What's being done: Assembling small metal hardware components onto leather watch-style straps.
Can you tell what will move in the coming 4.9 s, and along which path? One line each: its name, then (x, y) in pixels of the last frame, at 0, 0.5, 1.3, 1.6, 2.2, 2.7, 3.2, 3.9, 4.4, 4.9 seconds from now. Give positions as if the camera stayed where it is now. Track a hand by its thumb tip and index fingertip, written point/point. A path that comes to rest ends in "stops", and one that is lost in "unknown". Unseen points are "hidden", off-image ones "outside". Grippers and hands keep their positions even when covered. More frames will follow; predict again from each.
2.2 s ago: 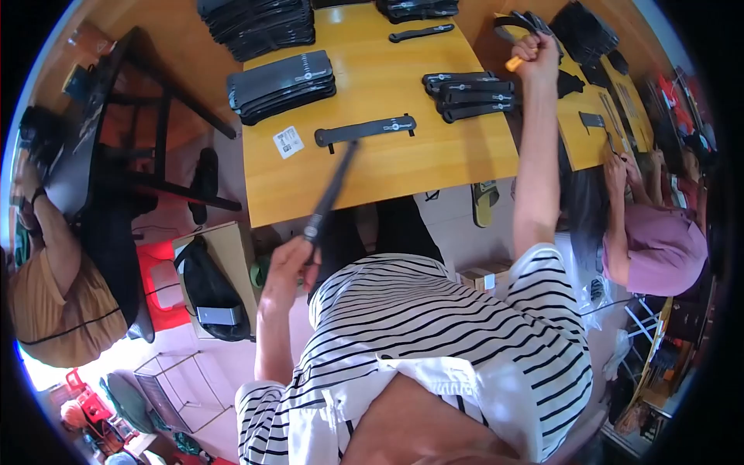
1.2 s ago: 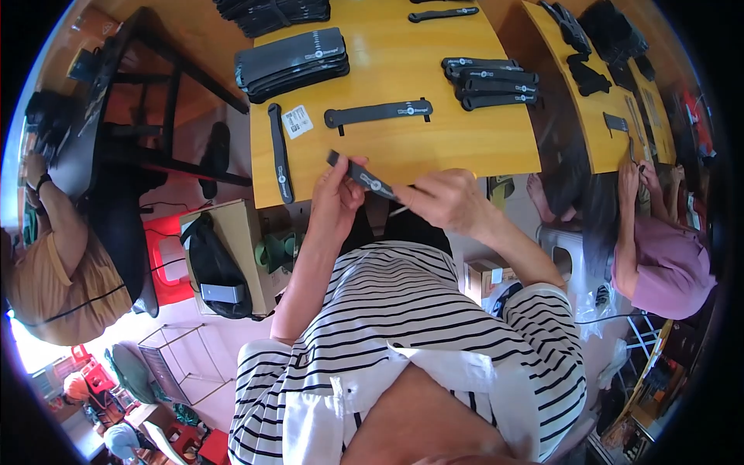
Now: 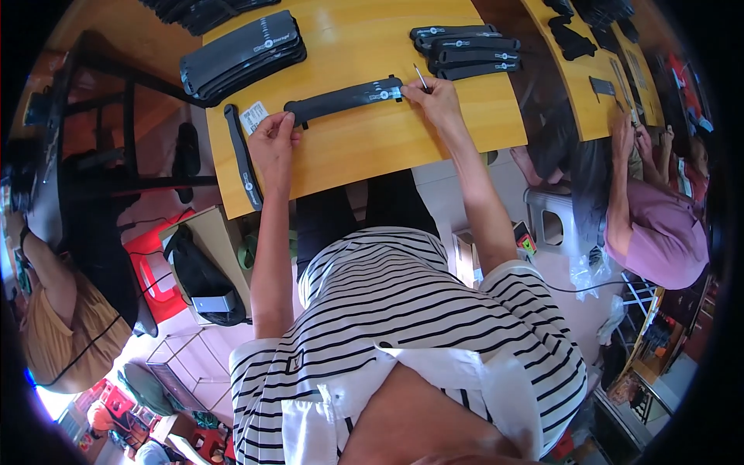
stack of black straps with white logo: (242, 157) (242, 157) (242, 157) (242, 157) (242, 157) (242, 157) (242, 157) (235, 163) (261, 159) (261, 168)
orange-handled awl: (427, 88) (424, 91) (422, 89) (421, 89) (421, 90) (418, 91) (416, 85) (423, 144) (345, 201) (371, 203)
left hand: (290, 116)/(292, 116) (291, 116)/(291, 117) (290, 117)/(289, 117) (289, 117)/(288, 119) (289, 116)/(288, 118) (289, 116)/(287, 119) (288, 112)/(283, 117) (252, 178)/(235, 177) (297, 167)/(299, 164) (296, 166)/(310, 162)
right hand: (403, 89)/(407, 94) (402, 92)/(406, 93) (400, 91)/(406, 94) (400, 91)/(405, 94) (400, 91)/(406, 94) (400, 91)/(407, 95) (400, 88)/(409, 91) (408, 140)/(408, 140) (318, 199)/(322, 186) (360, 177)/(341, 174)

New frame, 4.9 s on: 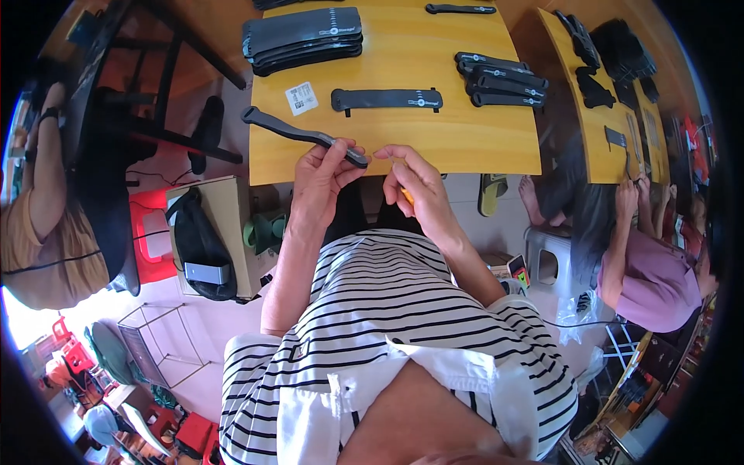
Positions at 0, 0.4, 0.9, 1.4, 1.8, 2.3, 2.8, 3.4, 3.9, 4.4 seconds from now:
stack of black straps with white logo: (305, 135) (302, 133) (295, 134) (292, 135) (290, 148) (291, 162) (292, 154) (317, 129) (322, 137) (332, 145)
left hand: (339, 142)/(350, 143) (350, 142)/(354, 142) (348, 142)/(351, 138) (357, 145)/(355, 138) (364, 151)/(362, 139) (363, 154)/(361, 141) (366, 155)/(368, 145) (354, 154)/(365, 155) (356, 166)/(366, 167) (382, 191)/(378, 194)
right hand: (398, 162)/(379, 158) (386, 178)/(372, 155) (386, 180)/(370, 154) (390, 176)/(371, 151) (389, 175)/(376, 151) (385, 172)/(377, 145) (390, 171)/(382, 147) (387, 191)/(383, 184) (392, 193)/(368, 182) (392, 192)/(374, 177)

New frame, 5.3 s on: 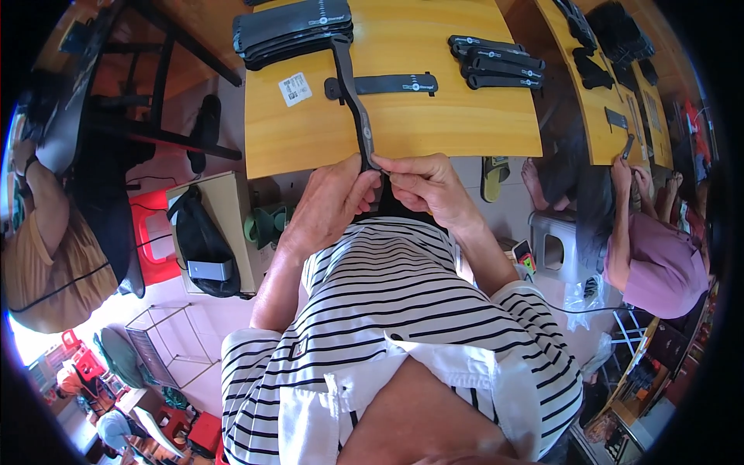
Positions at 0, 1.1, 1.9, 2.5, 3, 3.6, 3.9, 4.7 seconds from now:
stack of black straps with white logo: (356, 107) (447, 130) (448, 124) (486, 110) (475, 87) (416, 99) (261, 123) (279, 113)
black strap with white logo: hidden hidden hidden (511, 98) (523, 42) outside outside (416, 130)
orange-handled awl: hidden (464, 192) (473, 172) (521, 131) (541, 46) (552, 2) (594, 44) (503, 141)
left hand: (372, 173)/(368, 178) (429, 197)/(417, 193) (449, 167)/(434, 185) (453, 125)/(442, 151) (421, 124)/(414, 157) (350, 168)/(346, 209) (253, 169)/(269, 186) (372, 178)/(383, 189)
right hand: (393, 179)/(373, 157) (440, 187)/(445, 194) (454, 156)/(460, 178) (532, 81)/(539, 104) (556, 20)/(561, 32) outside/(574, 3) (608, 7)/(609, 24) (495, 114)/(492, 114)

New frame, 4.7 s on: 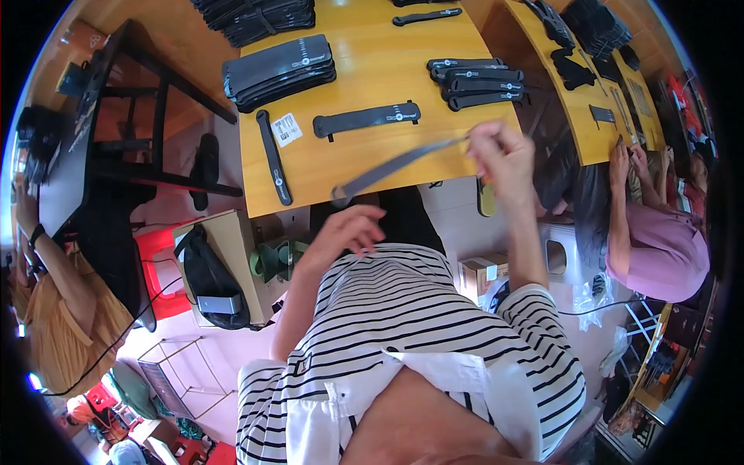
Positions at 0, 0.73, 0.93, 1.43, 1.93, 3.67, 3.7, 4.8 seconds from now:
black strap with white logo: (399, 163) (380, 158) (379, 133) (373, 121) stops
orange-handled awl: (482, 163) (456, 159) (449, 147) (437, 119) stops
left hand: (363, 211)/(376, 220) (324, 167)/(323, 160) (318, 144)/(320, 142) (318, 136)/(316, 135) (318, 137)/(317, 137) (319, 135)/(315, 136) stops
right hand: (473, 137)/(470, 138) (432, 158)/(431, 148) (425, 132)/(425, 127) (416, 120)/(417, 117) stops

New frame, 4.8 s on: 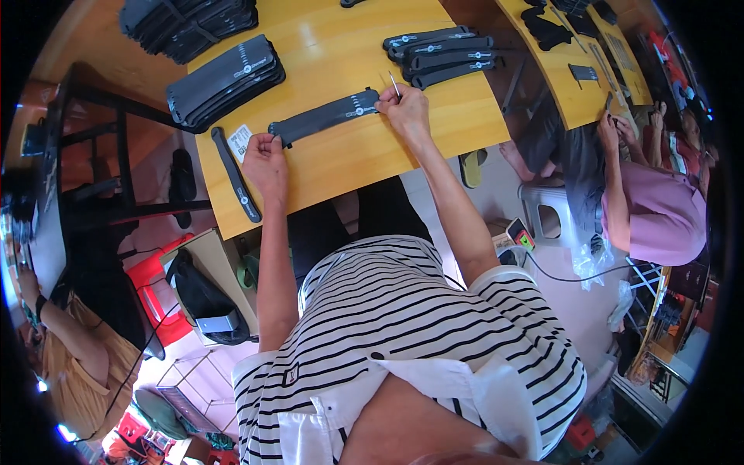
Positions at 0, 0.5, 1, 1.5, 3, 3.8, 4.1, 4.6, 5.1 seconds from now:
orange-handled awl: (400, 98) (397, 92) (387, 85) (375, 87) (358, 80) (391, 55) (402, 115) (400, 106) (396, 100)
left hand: (277, 138)/(274, 140) (270, 135)/(270, 135) (350, 131)/(326, 100) unknown
right hand: (378, 105)/(384, 101) (380, 100)/(382, 99) (360, 73)/(366, 70) (346, 84)/(350, 75) (326, 73)/(334, 70) (377, 53)/(384, 50) (398, 111)/(395, 103) (384, 105)/(389, 104) (384, 103)/(389, 105)

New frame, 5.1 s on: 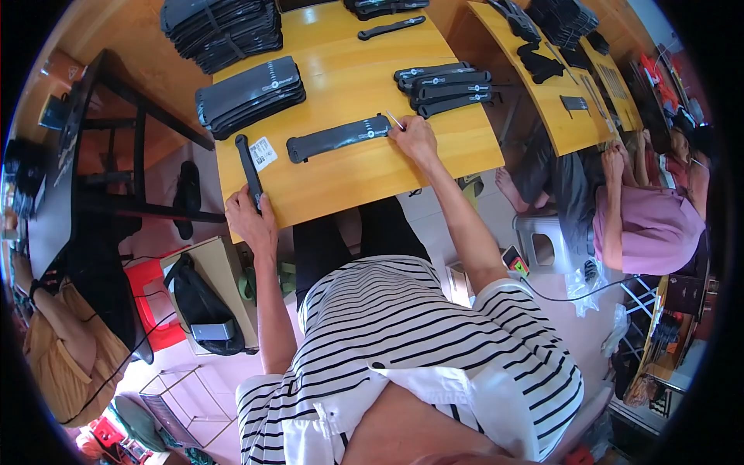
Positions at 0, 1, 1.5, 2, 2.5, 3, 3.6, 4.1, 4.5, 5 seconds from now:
stack of black straps with white logo: (252, 178) (259, 187) (264, 196) (262, 197) (256, 198) (253, 199) (260, 200) (253, 198) (255, 204) (257, 213)
orange-handled awl: (403, 128) (349, 211) (347, 216) (350, 220) (346, 223) (354, 234) (351, 228) (350, 225) (349, 224) (354, 235)
left hand: (264, 197)/(247, 185) (267, 197)/(287, 183) (300, 203)/(308, 195) (296, 200)/(305, 194) (300, 199)/(304, 193) (304, 200)/(304, 190) (299, 202)/(303, 190) (308, 199)/(308, 190) (310, 194)/(308, 191) (313, 194)/(308, 190)
right hand: (393, 130)/(397, 132) (329, 217)/(335, 210) (323, 213)/(323, 203) (349, 221)/(332, 207) (346, 226)/(327, 201) (343, 227)/(322, 202) (345, 228)/(324, 204) (344, 229)/(328, 203) (347, 224)/(328, 198) (340, 220)/(327, 196)

